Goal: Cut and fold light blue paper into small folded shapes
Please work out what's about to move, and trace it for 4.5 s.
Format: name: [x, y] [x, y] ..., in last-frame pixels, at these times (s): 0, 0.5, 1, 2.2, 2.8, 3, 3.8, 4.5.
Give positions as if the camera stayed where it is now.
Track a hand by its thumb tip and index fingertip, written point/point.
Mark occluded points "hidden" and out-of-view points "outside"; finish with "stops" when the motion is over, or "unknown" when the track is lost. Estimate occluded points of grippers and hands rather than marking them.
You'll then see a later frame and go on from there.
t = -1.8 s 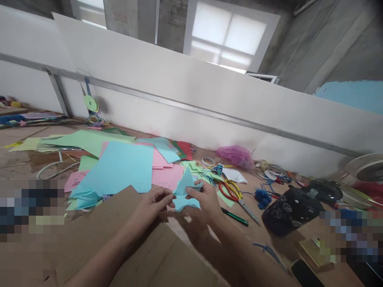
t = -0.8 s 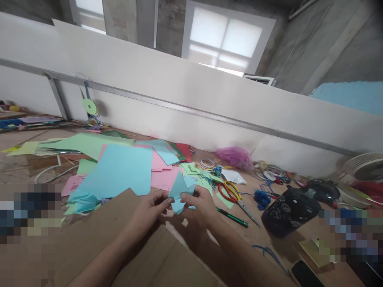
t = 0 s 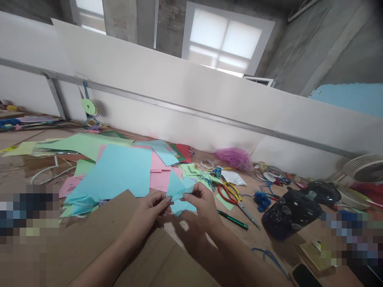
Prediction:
small folded light blue paper: [178, 190] [178, 190] [183, 190] [177, 191] [174, 192] [181, 196] [189, 209] [207, 199]
brown cardboard sheet: [129, 250] [129, 250] [129, 250] [129, 250] [129, 250] [129, 250] [128, 286] [180, 263]
left hand: [173, 196]/[170, 208] [174, 196]/[170, 208] [172, 196]/[173, 207] [175, 198]/[171, 207] [172, 200]/[169, 208] [176, 204]/[171, 213] [187, 221]/[180, 227] [204, 209]/[197, 215]
right hand: [184, 195]/[191, 195] [184, 195]/[189, 189] [184, 193]/[188, 196] [179, 199]/[183, 203] [181, 196]/[186, 200] [197, 274]/[196, 249] outside [211, 210]/[209, 190]

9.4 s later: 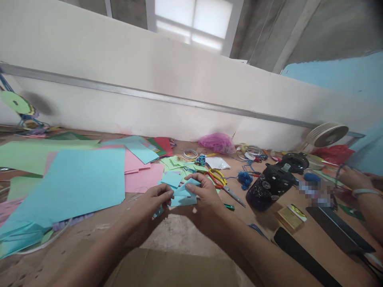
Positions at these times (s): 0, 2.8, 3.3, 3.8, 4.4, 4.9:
small folded light blue paper: [184, 192] [188, 187] [188, 186] [187, 185] [182, 184] [182, 184]

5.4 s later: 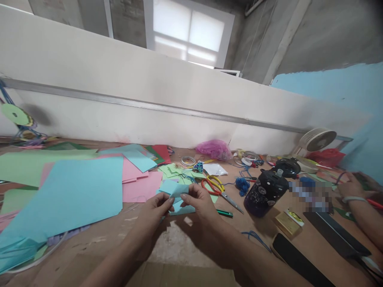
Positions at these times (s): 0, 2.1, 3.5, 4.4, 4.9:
small folded light blue paper: [180, 193] [187, 198] [188, 193] [181, 194] [186, 191]
left hand: [177, 197]/[171, 206] [182, 201]/[177, 213] [179, 200]/[175, 208] stops

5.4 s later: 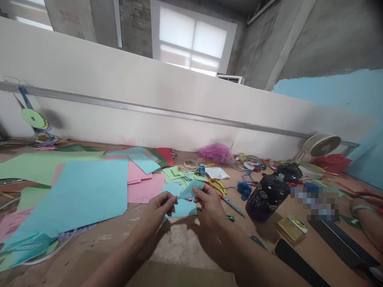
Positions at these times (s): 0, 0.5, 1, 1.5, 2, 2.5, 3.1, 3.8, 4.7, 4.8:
small folded light blue paper: [189, 191] [180, 206] [175, 204] [176, 202] [176, 201] [176, 198] [176, 201] [176, 201] [184, 202] [184, 202]
right hand: [192, 188]/[194, 185] [178, 221]/[177, 208] [179, 214]/[178, 207] [181, 218]/[184, 210] [183, 208]/[187, 204] [182, 203]/[186, 206] [182, 208]/[179, 198] [179, 221]/[178, 216] [184, 209]/[186, 206] [183, 209]/[187, 208]

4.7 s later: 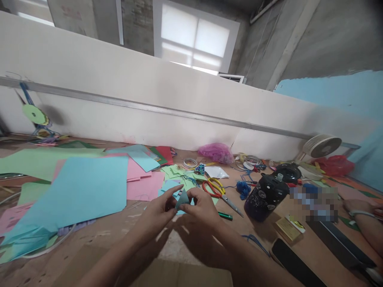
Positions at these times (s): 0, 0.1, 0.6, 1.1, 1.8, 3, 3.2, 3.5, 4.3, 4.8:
small folded light blue paper: [183, 200] [182, 201] [184, 199] [185, 198] [184, 200] [180, 200] [180, 200] [180, 202] [171, 200] [173, 205]
left hand: [180, 207]/[182, 186] [180, 208]/[183, 187] [181, 197]/[178, 206] [181, 194]/[179, 207] [181, 197]/[177, 207] [179, 197]/[175, 208] [180, 196]/[176, 206] [180, 198]/[177, 206] [172, 191]/[168, 198] [174, 196]/[172, 203]
right hand: [182, 207]/[185, 204] [182, 207]/[186, 206] [183, 199]/[185, 200] [184, 198]/[185, 195] [183, 199]/[186, 200] [178, 204]/[181, 209] [178, 205]/[181, 209] [177, 207]/[175, 206] [182, 207]/[178, 198] [178, 214]/[175, 212]

